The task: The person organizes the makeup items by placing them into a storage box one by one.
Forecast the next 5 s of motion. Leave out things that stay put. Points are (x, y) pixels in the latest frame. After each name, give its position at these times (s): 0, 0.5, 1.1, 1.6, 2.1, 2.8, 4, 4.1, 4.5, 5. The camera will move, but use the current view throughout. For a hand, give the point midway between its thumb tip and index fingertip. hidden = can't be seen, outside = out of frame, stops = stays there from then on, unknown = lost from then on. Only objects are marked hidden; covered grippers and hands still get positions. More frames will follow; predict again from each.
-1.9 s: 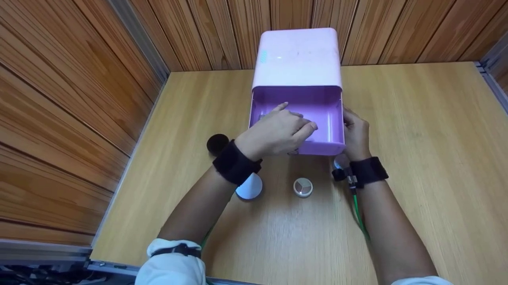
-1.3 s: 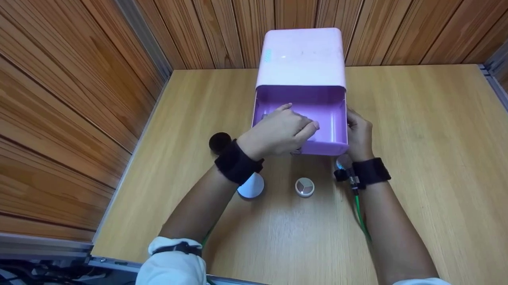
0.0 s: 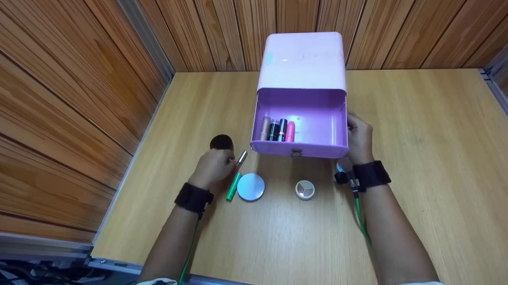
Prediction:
red lip pencil with silver cap: (237, 165) (237, 165) (224, 154) (227, 150) (230, 147) (240, 124) (323, 127) (319, 120) (323, 124) (329, 123)
left hand: (239, 161) (241, 166) (235, 145) (236, 140) (239, 137) (249, 109) (331, 118) (331, 118) (330, 125) (327, 135)

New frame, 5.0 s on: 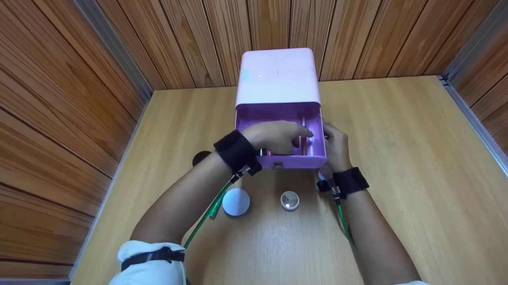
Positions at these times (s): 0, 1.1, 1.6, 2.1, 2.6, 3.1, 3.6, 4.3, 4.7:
red lip pencil with silver cap: (304, 137) (296, 134) (303, 136) (303, 136) (292, 135) (284, 134) stops
left hand: (305, 146) (309, 141) (306, 147) (295, 142) (296, 150) (298, 150) (272, 132) (234, 178) (224, 196)

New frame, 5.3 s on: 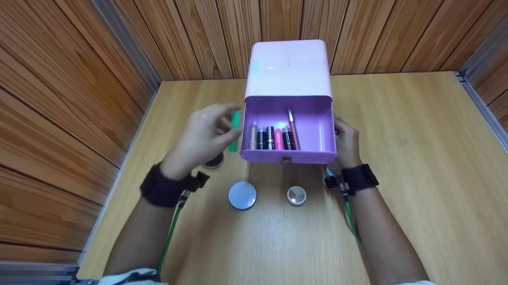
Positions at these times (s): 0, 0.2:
green makeup tube: (235, 131) (251, 127)
left hand: (245, 124) (261, 117)

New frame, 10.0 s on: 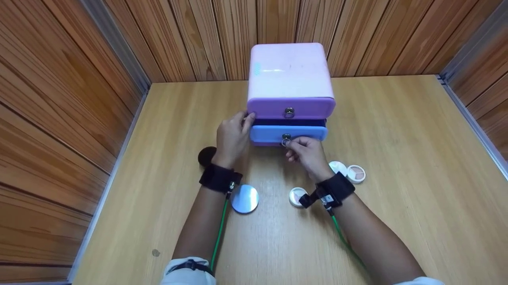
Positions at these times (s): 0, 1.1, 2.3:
blue drawer with ring pull: (288, 132) (289, 144) (289, 143)
right hand: (290, 146) (293, 174) (260, 204)

